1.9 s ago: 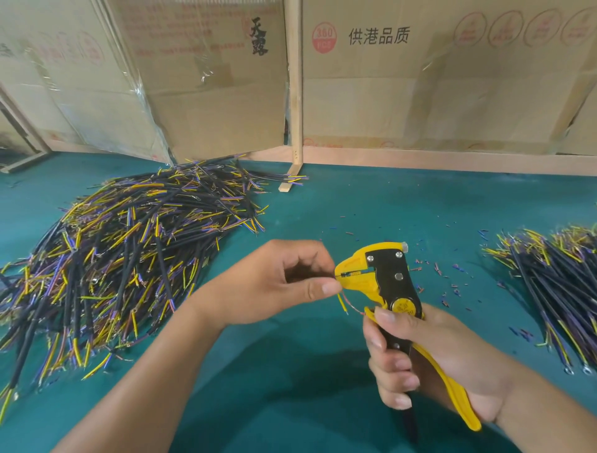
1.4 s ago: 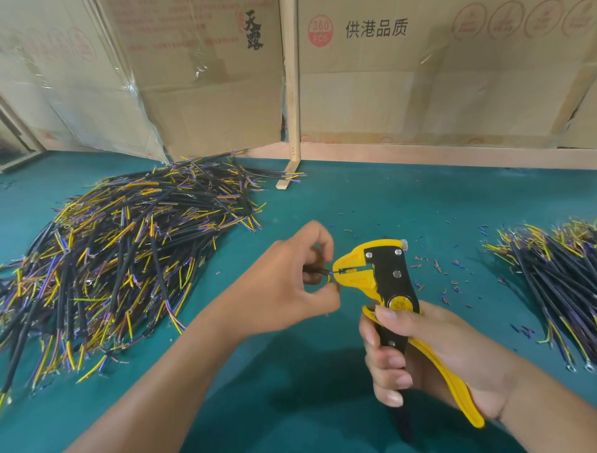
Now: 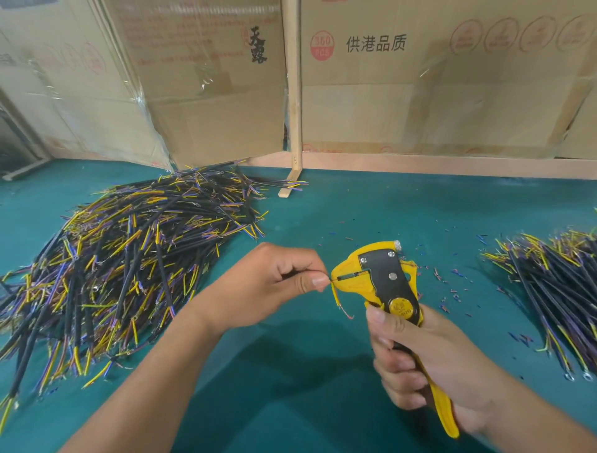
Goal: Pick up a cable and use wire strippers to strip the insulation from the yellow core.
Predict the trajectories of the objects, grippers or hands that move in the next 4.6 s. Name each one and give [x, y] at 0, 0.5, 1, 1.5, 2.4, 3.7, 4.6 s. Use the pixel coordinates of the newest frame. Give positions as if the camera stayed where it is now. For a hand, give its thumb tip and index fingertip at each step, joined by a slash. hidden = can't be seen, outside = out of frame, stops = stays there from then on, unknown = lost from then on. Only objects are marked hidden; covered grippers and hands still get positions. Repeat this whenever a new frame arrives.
yellow and black wire stripper: [399, 305] [399, 306] [408, 302] [397, 296] [401, 289] [396, 311] [393, 288]
black cable with colored cores: [297, 273] [295, 272] [291, 270] [279, 262] [296, 265] hidden hidden
left hand: [329, 275]/[320, 291] [322, 280]/[309, 291] [318, 274]/[304, 286] [310, 265]/[295, 277] [312, 260]/[321, 269] [491, 216]/[493, 236] [208, 224]/[198, 225]
right hand: [365, 316]/[391, 346] [365, 321]/[403, 346] [372, 318]/[401, 345] [381, 305]/[353, 321] [386, 290]/[360, 307] [376, 287]/[365, 306] [374, 286]/[357, 307]

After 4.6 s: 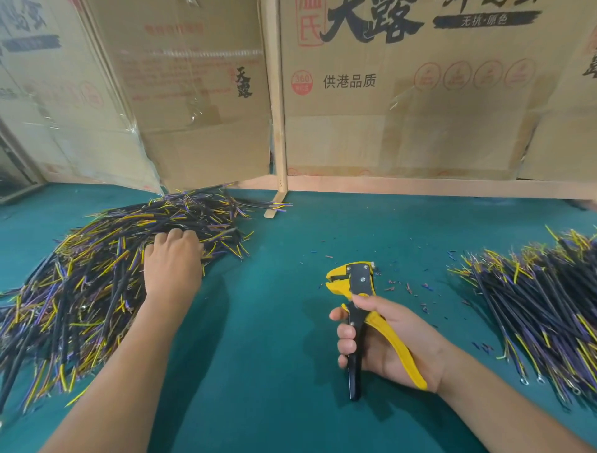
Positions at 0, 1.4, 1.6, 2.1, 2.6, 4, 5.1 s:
yellow and black wire stripper: [362, 302] [361, 302] [360, 302] [360, 303] [360, 303] [370, 308] [381, 301]
left hand: [194, 245]/[185, 246] [303, 272]/[323, 270] [303, 252]/[323, 253] [309, 266]/[322, 248] [315, 270]/[325, 271] [318, 281]/[317, 269] [327, 286]/[322, 281]
right hand: [345, 301]/[330, 321] [345, 301]/[328, 321] [345, 300]/[327, 321] [345, 301]/[328, 321] [346, 301]/[328, 321] [352, 323]/[331, 328] [357, 299]/[356, 330]

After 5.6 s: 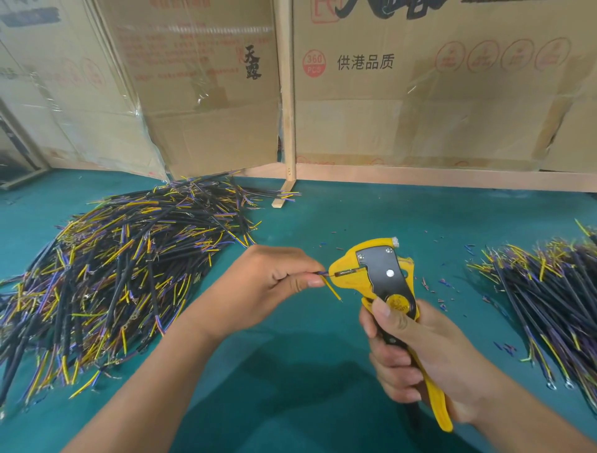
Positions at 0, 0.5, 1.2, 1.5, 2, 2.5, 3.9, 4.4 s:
yellow and black wire stripper: [396, 302] [399, 303] [390, 305] [386, 315] [386, 321] [387, 325] [399, 293] [386, 296]
black cable with colored cores: [294, 276] [287, 268] [291, 274] [289, 275] [296, 281] [301, 283] [280, 259] [291, 261]
left hand: [321, 271]/[323, 274] [316, 260]/[316, 266] [321, 282]/[314, 288] [322, 282]/[301, 289] [316, 292]/[319, 273] [319, 297]/[324, 270] [294, 260]/[292, 262] [305, 262]/[304, 265]
right hand: [371, 306]/[371, 337] [375, 314]/[348, 327] [360, 326]/[354, 335] [358, 338]/[356, 346] [356, 349]/[358, 350] [352, 338]/[361, 360] [378, 288]/[365, 306] [367, 297]/[350, 311]

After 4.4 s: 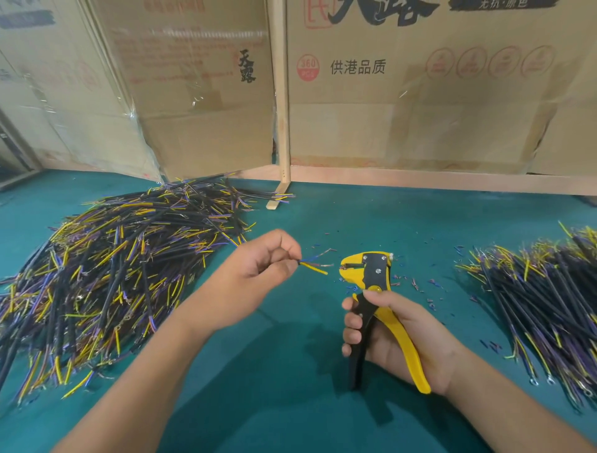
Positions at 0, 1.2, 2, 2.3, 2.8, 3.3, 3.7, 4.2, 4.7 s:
yellow and black wire stripper: [375, 295] [377, 317] [370, 294] stops
black cable with colored cores: hidden hidden hidden hidden hidden hidden [296, 232] [306, 241] [302, 249]
left hand: [296, 263]/[295, 266] [446, 232]/[450, 229] [190, 259]/[181, 246] [201, 266]/[188, 261] [151, 239]/[139, 232] [175, 231]/[160, 226] [283, 251]/[295, 241] [296, 250]/[312, 241] [307, 262]/[314, 253]

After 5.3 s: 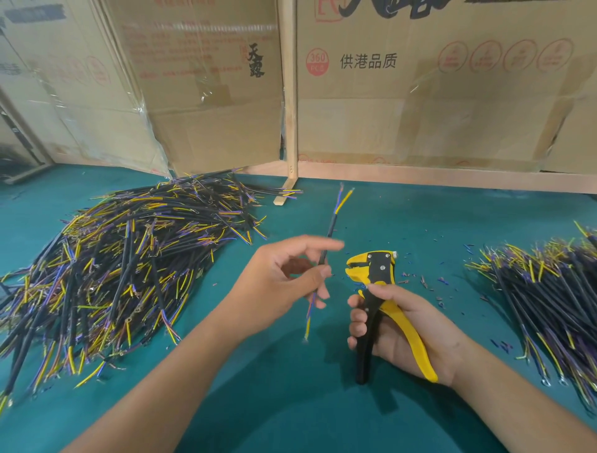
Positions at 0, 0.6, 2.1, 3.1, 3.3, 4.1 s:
yellow and black wire stripper: [379, 291] [379, 291] [386, 307] [392, 306] [387, 306] [395, 308]
black cable with colored cores: [324, 258] [302, 249] [307, 267] stops
left hand: [327, 270]/[341, 243] [309, 233]/[321, 229] [329, 259]/[330, 263] [333, 262]/[334, 265] stops
right hand: [361, 288]/[347, 306] [360, 291]/[347, 308] [349, 321]/[352, 330] [353, 316]/[358, 333] [355, 316]/[354, 332] [354, 316]/[360, 338]

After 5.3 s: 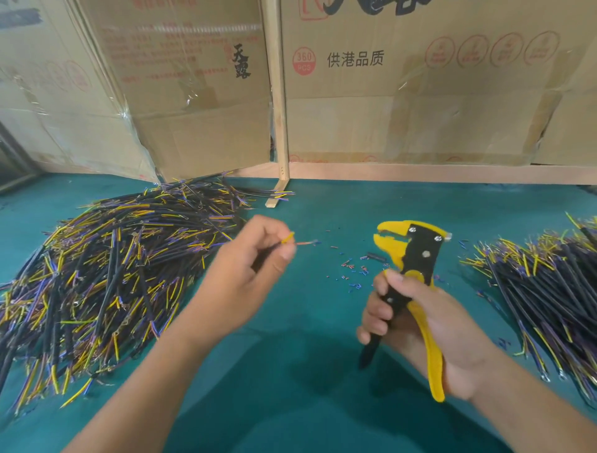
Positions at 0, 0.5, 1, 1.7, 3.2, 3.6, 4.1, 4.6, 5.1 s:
yellow and black wire stripper: [413, 280] [386, 297] [376, 307] [381, 312] [391, 315] [390, 306] [386, 297] [381, 300] [377, 306]
black cable with colored cores: [263, 256] [279, 268] [296, 271] [304, 274] [308, 275] [304, 273] [278, 296] [290, 274] [284, 270]
left hand: [293, 246]/[289, 244] [312, 257]/[303, 258] [316, 256]/[311, 264] [321, 267]/[314, 270] [322, 273]/[327, 276] [315, 268]/[313, 273] [301, 255]/[304, 257] [309, 254]/[302, 268] [309, 256]/[310, 267]
right hand: [375, 278]/[379, 295] [355, 312]/[351, 318] [347, 320]/[340, 328] [349, 325]/[348, 336] [357, 311]/[358, 346] [361, 303]/[367, 331] [355, 296]/[342, 308] [354, 300]/[339, 311] [350, 310]/[335, 323]

